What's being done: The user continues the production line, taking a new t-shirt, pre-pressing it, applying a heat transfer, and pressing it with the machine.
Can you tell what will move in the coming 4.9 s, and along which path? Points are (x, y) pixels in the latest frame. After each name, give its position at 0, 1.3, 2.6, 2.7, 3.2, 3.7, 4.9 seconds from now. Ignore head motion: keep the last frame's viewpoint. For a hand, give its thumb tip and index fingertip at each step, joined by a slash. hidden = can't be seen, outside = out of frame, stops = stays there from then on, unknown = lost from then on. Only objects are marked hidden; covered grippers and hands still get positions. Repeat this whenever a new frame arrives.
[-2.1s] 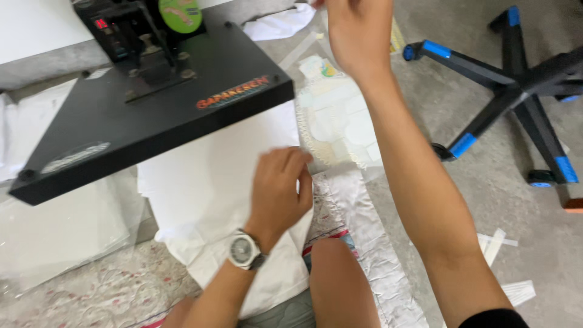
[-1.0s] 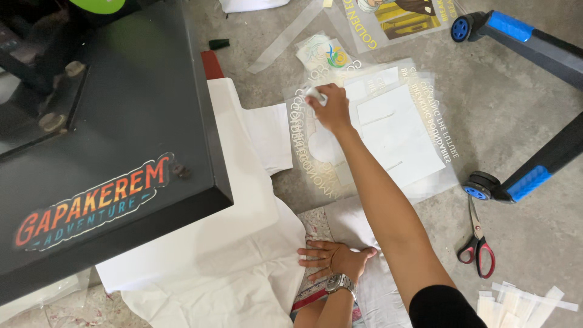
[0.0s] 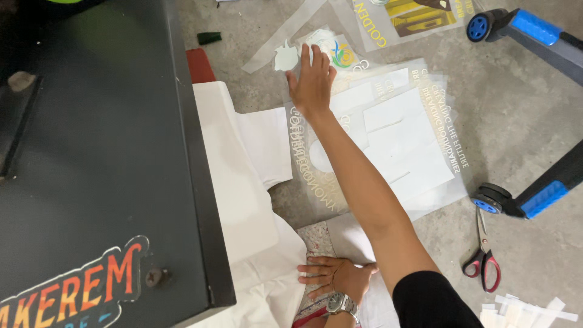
colorful round logo transfer: (343, 54) (355, 59) outside outside outside outside (218, 189)
left hand: (378, 272)/(308, 266) (383, 271)/(308, 264) outside outside outside outside (181, 188)/(184, 187)
right hand: (285, 77)/(304, 47) (352, 68)/(353, 62) outside outside outside outside (245, 191)/(240, 176)

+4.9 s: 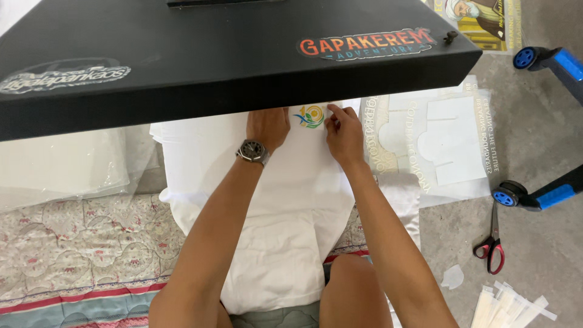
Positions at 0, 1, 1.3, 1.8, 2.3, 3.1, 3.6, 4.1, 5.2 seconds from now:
colorful round logo transfer: (311, 117) (301, 125) stops
left hand: (284, 107)/(282, 109) (273, 109)/(273, 129) (273, 110)/(273, 128) (273, 110)/(271, 129) (274, 109)/(272, 125) (274, 109)/(271, 126) (278, 112)/(270, 116) stops
right hand: (330, 125)/(330, 112) (323, 132)/(318, 116) (333, 123)/(326, 102) (335, 122)/(334, 99) (326, 131)/(325, 106) (324, 128)/(323, 104) (317, 132)/(318, 109) (318, 131)/(322, 110) (304, 150)/(321, 114)

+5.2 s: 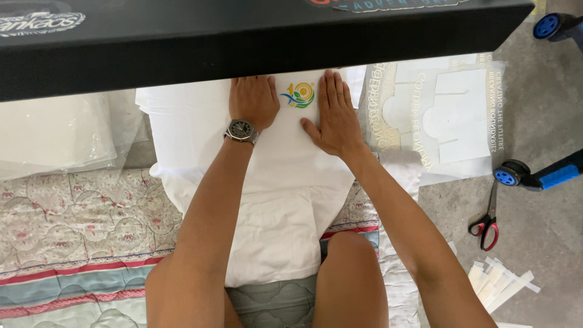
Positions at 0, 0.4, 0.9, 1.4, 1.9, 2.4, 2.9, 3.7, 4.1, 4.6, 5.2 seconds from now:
left hand: (273, 81)/(266, 83) (274, 82)/(265, 83) (273, 82)/(265, 85) (271, 82)/(265, 79) (278, 125)/(270, 102) (280, 124)/(277, 103) (280, 124)/(277, 102) (280, 125)/(277, 102) (280, 124)/(275, 101) (275, 128)/(268, 105) (210, 258)/(205, 254)
right hand: (303, 123)/(322, 84) (319, 114)/(323, 84) (318, 114)/(322, 84) (318, 114)/(322, 84) (318, 121)/(321, 98) (317, 120)/(319, 98) (317, 121)/(319, 98) (317, 121)/(319, 98) (317, 121)/(321, 97) (321, 123)/(327, 95) (322, 228)/(327, 213)

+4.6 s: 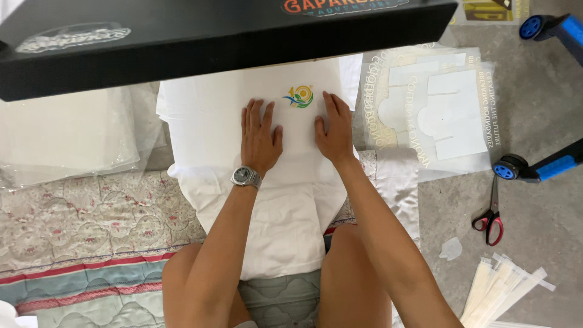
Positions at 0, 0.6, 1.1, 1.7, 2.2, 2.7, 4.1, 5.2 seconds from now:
left hand: (278, 132)/(272, 111) (223, 256)/(218, 253) (241, 270)/(237, 263) (239, 273)/(234, 270) (256, 209)/(256, 191) (283, 134)/(274, 112) (284, 137)/(278, 114) (279, 159)/(274, 135)
right hand: (321, 126)/(324, 100) (327, 226)/(331, 212) (310, 277)/(306, 258) (301, 271)/(301, 265) (321, 203)/(321, 186) (316, 124)/(318, 105) (318, 128)/(317, 104) (321, 146)/(321, 121)

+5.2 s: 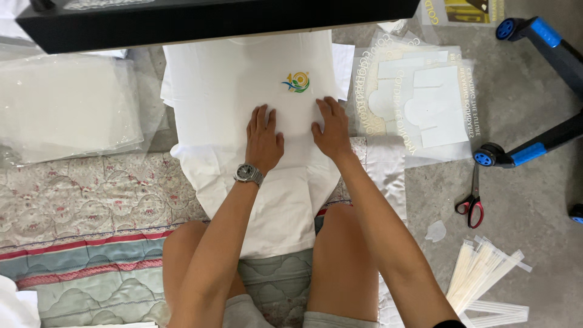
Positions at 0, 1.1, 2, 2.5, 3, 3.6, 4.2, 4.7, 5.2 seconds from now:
black heat press lid with handle: (219, 18) (219, 18) (219, 18) (219, 18) outside outside (247, 85) (249, 56) (249, 54)
left hand: (278, 140)/(274, 117) (233, 261)/(234, 251) (195, 257)/(177, 240) outside unknown
right hand: (318, 129)/(318, 105) (324, 236)/(324, 226) (326, 233)/(323, 225) (422, 24)/(406, 21) unknown

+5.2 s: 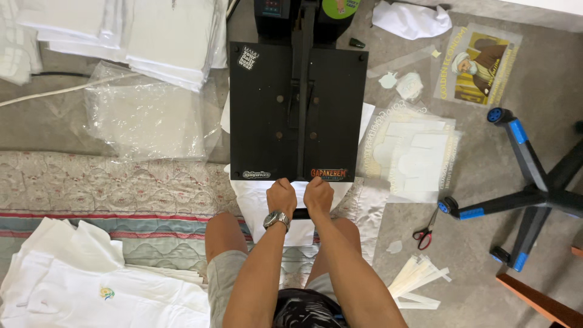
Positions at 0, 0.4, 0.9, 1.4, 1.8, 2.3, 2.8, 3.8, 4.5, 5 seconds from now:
black heat press lid with handle: (297, 113) (293, 125) (291, 123) (290, 125) (298, 107) stops
left hand: (281, 191)/(288, 201) (281, 189)/(286, 200) (282, 193)/(285, 202) (282, 193)/(284, 200) (288, 177)/(290, 191) (288, 177)/(290, 189) (286, 178)/(289, 189) (269, 207)/(273, 202) stops
right hand: (321, 190)/(315, 201) (317, 190)/(313, 198) (318, 190)/(313, 200) (312, 193)/(308, 200) (315, 176)/(309, 186) (318, 180)/(312, 184) (318, 181)/(310, 186) (324, 198)/(318, 195) stops

